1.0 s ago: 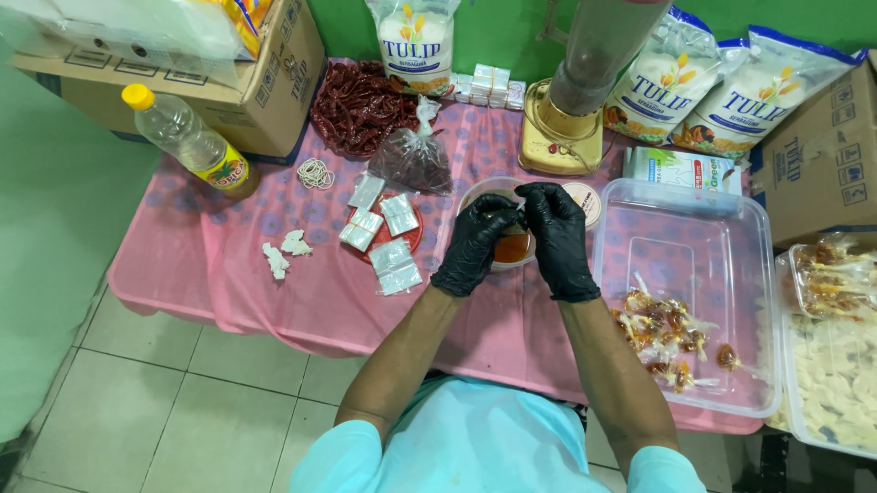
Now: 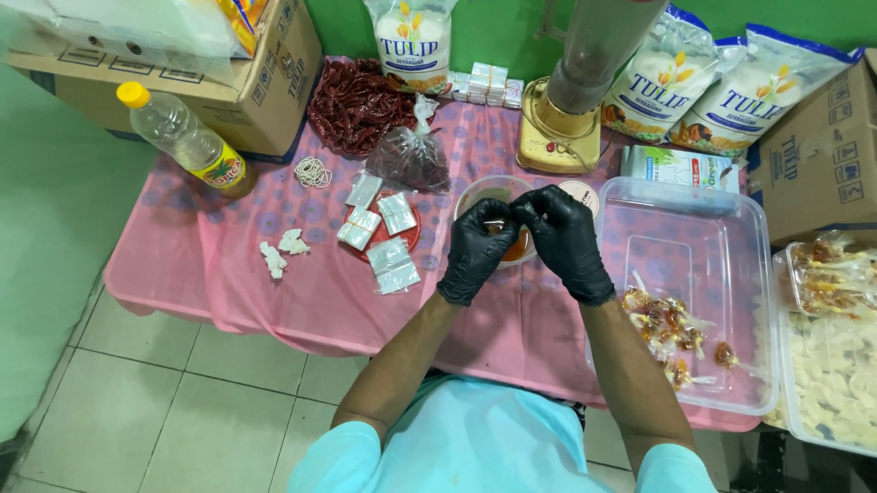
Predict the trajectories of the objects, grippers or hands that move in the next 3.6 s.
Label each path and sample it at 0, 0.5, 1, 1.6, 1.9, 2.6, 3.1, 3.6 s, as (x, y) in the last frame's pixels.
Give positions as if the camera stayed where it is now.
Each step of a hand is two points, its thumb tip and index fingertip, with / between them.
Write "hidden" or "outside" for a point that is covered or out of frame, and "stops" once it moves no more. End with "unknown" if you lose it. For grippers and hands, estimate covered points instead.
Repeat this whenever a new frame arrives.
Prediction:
small clear plastic sachet of chili oil: (510, 229) (519, 231) (517, 230) (514, 230) (517, 234) (515, 231) (514, 237) (552, 223)
left hand: (519, 222)/(513, 212) (526, 219)/(523, 209) (527, 218)/(526, 215) (507, 211)/(521, 207) (524, 215)/(529, 215) (515, 206)/(523, 210) (521, 211)/(526, 214) (494, 220)/(505, 206)
right hand: (515, 205)/(519, 200) (523, 196)/(520, 195) (531, 190)/(528, 190) (529, 185)/(525, 183) (530, 186)/(526, 182) (545, 193)/(539, 178) (518, 195)/(519, 192) (584, 186)/(579, 185)

